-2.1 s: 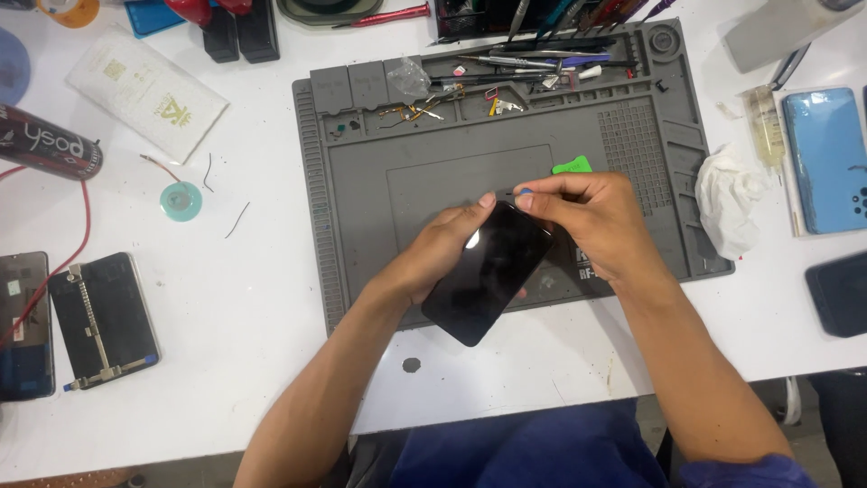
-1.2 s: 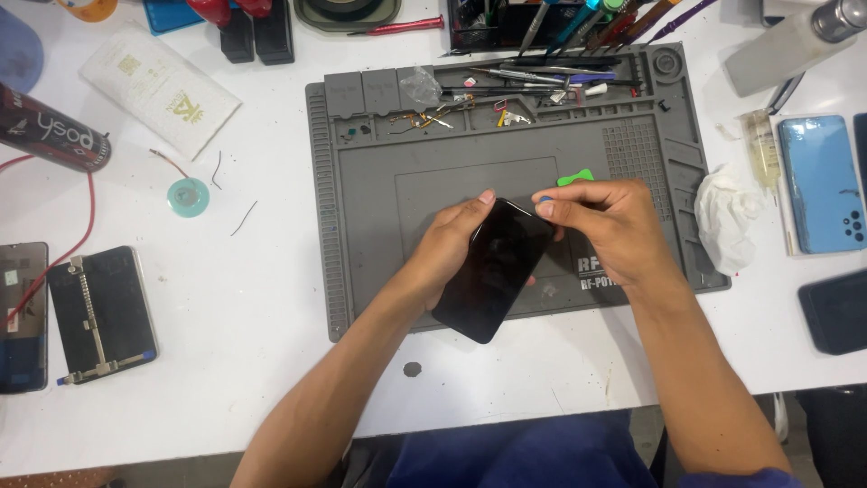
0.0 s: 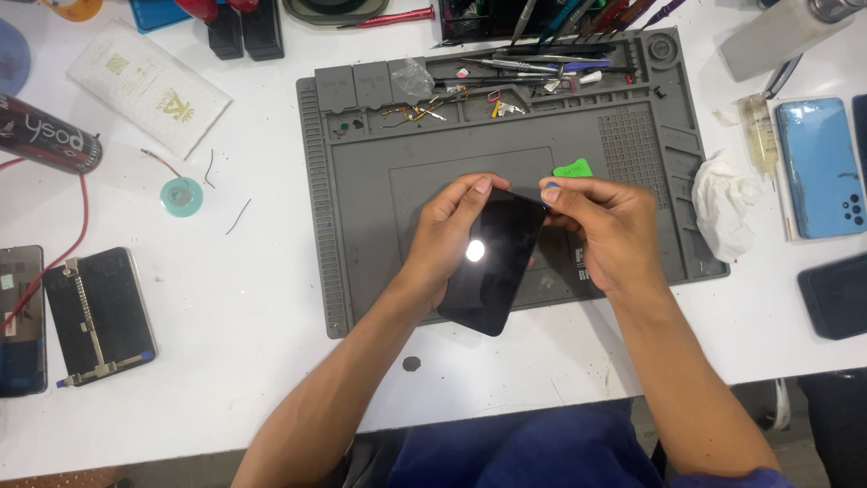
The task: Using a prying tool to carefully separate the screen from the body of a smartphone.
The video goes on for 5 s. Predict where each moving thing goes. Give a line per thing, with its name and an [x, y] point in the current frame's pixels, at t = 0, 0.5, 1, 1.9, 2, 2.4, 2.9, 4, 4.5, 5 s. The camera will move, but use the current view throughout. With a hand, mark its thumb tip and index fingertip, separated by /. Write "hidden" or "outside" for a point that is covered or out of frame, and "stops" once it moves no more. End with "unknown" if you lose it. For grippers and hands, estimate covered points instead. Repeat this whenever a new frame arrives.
black smartphone: [490, 262] [493, 259] [491, 255] [483, 235] [485, 236] [479, 231] [478, 230] [478, 230] [474, 227] [471, 223]
blue plastic prying pick: [551, 186] [556, 184] [544, 183] [531, 175] [535, 167] [525, 181] [525, 190] [523, 205] [520, 206] [524, 238]
left hand: [489, 179]/[516, 186] [493, 176]/[515, 179] [518, 224]/[490, 177] [517, 228]/[477, 150] [522, 230]/[482, 150] [513, 219]/[470, 153] [514, 219]/[472, 156] [506, 210]/[466, 160] [502, 208]/[460, 158] [497, 202]/[453, 155]
right hand: [546, 192]/[549, 179] [542, 189]/[550, 179] [532, 188]/[538, 180] [518, 178]/[527, 172] [524, 170]/[531, 165] [511, 184]/[521, 177] [513, 194]/[520, 188] [512, 209]/[518, 203] [512, 213]/[516, 205] [514, 245]/[519, 237]

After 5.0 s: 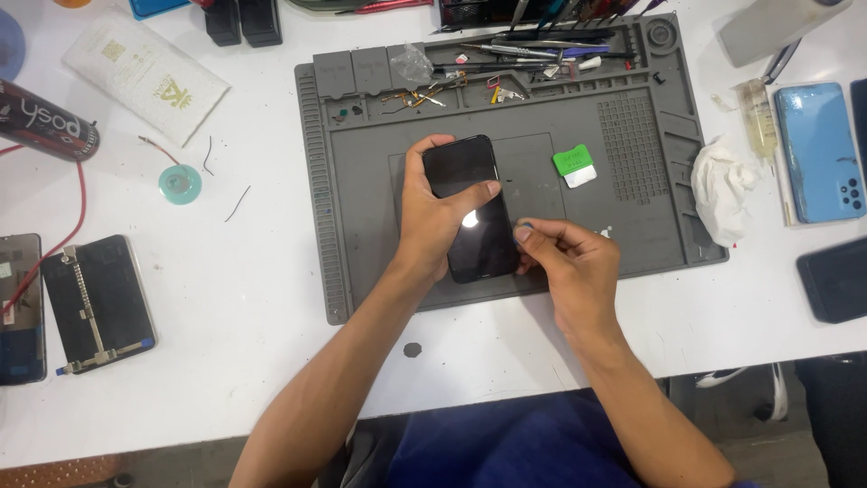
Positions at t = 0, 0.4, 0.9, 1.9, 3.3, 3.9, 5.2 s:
black smartphone: [470, 209] [473, 213] [460, 203] [489, 232] [483, 252] [477, 254] [473, 240]
blue plastic prying pick: [523, 225] [527, 240] [587, 196] hidden [583, 202] stops
left hand: [496, 187]/[452, 141] [500, 190]/[455, 142] [474, 158]/[433, 126] [436, 147]/[465, 158] [494, 199]/[509, 187] [500, 196]/[520, 189] [513, 193]/[518, 182]
right hand: [513, 231]/[518, 223] [518, 246]/[523, 237] [593, 197]/[602, 178] [553, 186]/[546, 177] [549, 214]/[529, 194] [542, 217]/[525, 201] [543, 237]/[529, 225]

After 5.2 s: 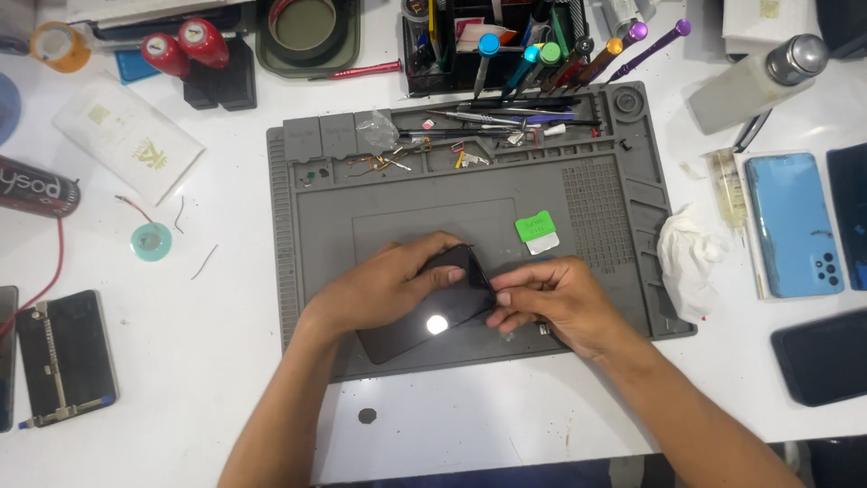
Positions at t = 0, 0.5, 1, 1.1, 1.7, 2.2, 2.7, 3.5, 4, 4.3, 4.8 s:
black smartphone: [427, 305] [423, 304] [427, 300] [428, 301] [435, 310] [437, 310] [464, 253] [435, 277] [440, 297] stops
left hand: [460, 266]/[471, 251] [455, 270]/[474, 244] [451, 274]/[469, 241] [449, 274]/[467, 242] [468, 284]/[485, 248] [472, 285]/[485, 247] [433, 223]/[431, 197] [374, 233]/[416, 205] [400, 340]/[392, 247] [399, 349]/[379, 269] [385, 336]/[392, 264]
right hand: [501, 301]/[490, 287] [501, 303]/[489, 283] [498, 293]/[492, 277] [499, 294]/[492, 280] [502, 287]/[498, 277] [504, 280]/[499, 271] [434, 324]/[501, 232] [435, 343]/[461, 258] [464, 350]/[458, 270] [472, 341]/[450, 268] [473, 335]/[445, 276]

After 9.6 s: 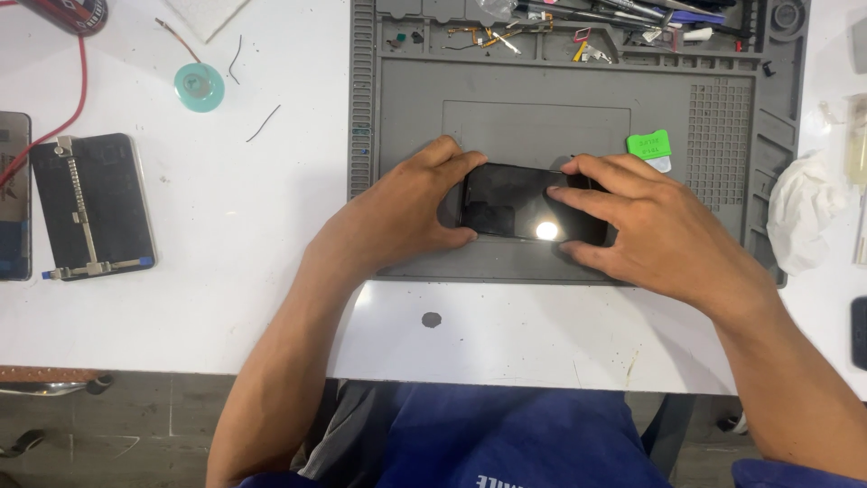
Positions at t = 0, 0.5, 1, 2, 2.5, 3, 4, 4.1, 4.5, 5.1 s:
left hand: [471, 240]/[482, 161] [470, 238]/[482, 160] [470, 239]/[482, 161] [472, 242]/[481, 161] [472, 239]/[485, 163] [473, 239]/[485, 162] [491, 215]/[485, 161] [489, 207]/[483, 160] [486, 193]/[486, 162] [485, 196]/[484, 162]
right hand: [569, 246]/[554, 191] [571, 245]/[555, 190] [569, 249]/[556, 190] [571, 249]/[557, 189] [570, 249]/[555, 186] [571, 250]/[556, 187] [585, 231]/[564, 181] [585, 224]/[566, 179] [590, 209]/[567, 174] [599, 206]/[564, 174]

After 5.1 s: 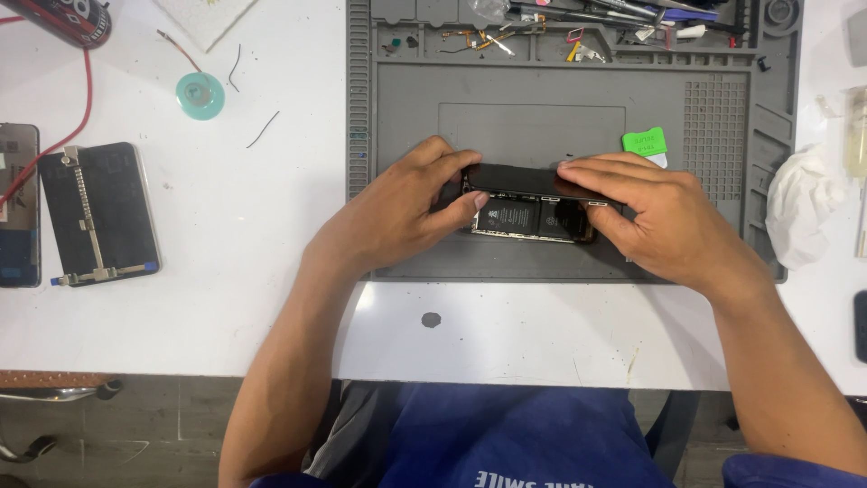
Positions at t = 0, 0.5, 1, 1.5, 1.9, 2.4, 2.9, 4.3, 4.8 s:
right hand: [595, 204]/[560, 172] [594, 205]/[563, 170] [586, 215]/[584, 164] [528, 246]/[544, 213] [514, 238]/[536, 218] [511, 239]/[540, 215] [511, 246]/[538, 212] [532, 215]/[542, 213] [535, 208]/[544, 207]

